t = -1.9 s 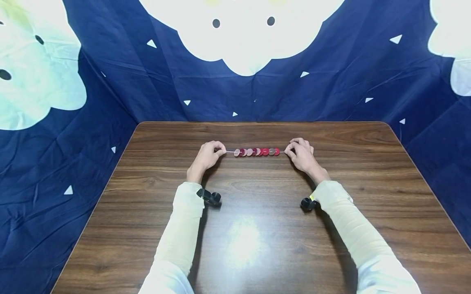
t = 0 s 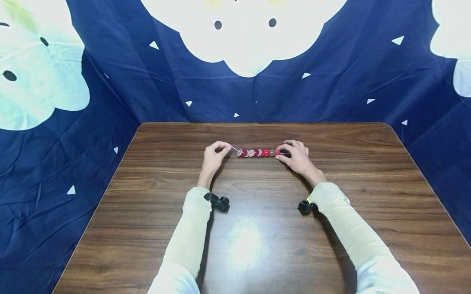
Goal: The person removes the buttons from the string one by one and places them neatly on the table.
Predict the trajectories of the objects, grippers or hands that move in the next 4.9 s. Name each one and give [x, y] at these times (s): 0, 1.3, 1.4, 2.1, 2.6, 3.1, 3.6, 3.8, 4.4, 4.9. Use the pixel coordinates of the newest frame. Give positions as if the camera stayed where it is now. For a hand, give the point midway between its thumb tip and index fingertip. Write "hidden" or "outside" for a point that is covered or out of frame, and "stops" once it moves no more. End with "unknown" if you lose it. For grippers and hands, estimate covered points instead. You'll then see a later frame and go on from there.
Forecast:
red button: [278, 153] [282, 152] [283, 152] [289, 152] [296, 151] [300, 151] [303, 151] [304, 148] [301, 145] [285, 148]
right hand: [271, 154] [277, 153] [278, 153] [284, 153] [291, 152] [295, 152] [298, 151] [300, 149] [296, 146] [279, 149]

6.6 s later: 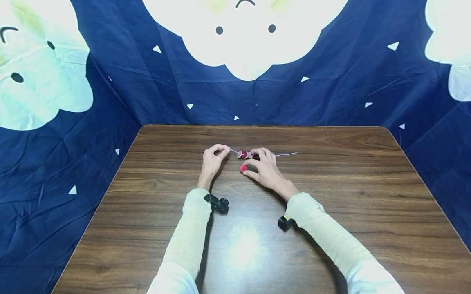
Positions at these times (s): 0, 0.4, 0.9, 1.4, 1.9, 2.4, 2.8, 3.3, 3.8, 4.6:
right hand: [238, 170] [234, 171] [234, 170] [242, 162] [255, 155] [262, 155] [264, 155] [264, 156] [266, 157] [268, 157]

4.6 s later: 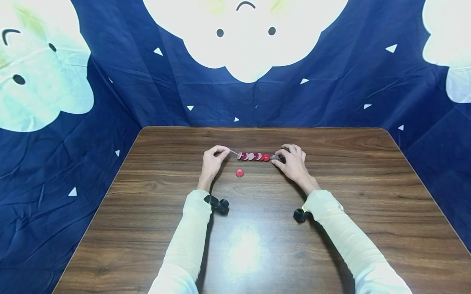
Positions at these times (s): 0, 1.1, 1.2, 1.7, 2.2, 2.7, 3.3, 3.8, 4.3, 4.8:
gray button: [275, 158] [282, 157] [283, 157] [285, 156] [287, 156] [293, 157] [297, 156] [299, 156] [302, 156] [304, 154]
right hand: [268, 158] [276, 157] [276, 157] [278, 157] [281, 157] [287, 157] [291, 157] [293, 156] [296, 157] [299, 155]

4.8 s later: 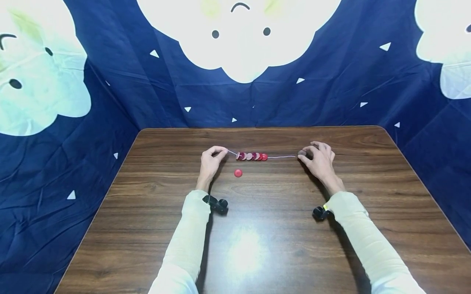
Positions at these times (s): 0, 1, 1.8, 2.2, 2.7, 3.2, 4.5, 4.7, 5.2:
gray button: [302, 153] [284, 151] [264, 159] [253, 167] [243, 175] [238, 182] stops
right hand: [296, 154] [277, 153] [257, 161] [247, 168] [236, 176] [231, 184] [241, 166] [248, 161] [256, 157]

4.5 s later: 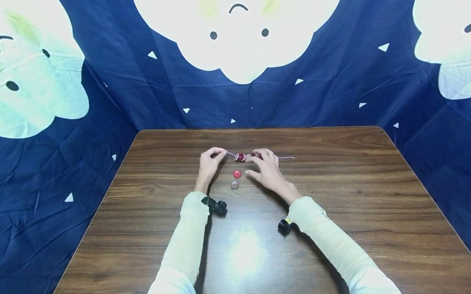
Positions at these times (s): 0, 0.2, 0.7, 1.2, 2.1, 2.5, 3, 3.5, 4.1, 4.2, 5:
red button: [263, 158] [263, 158] [263, 158] [263, 157] [267, 158] [270, 158] [275, 158] [281, 157] [288, 157] [289, 157] [296, 158]
right hand: [240, 167] [247, 162] [255, 158] [256, 158] [260, 159] [263, 159] [268, 159] [275, 159] [282, 158] [283, 159] [289, 159]

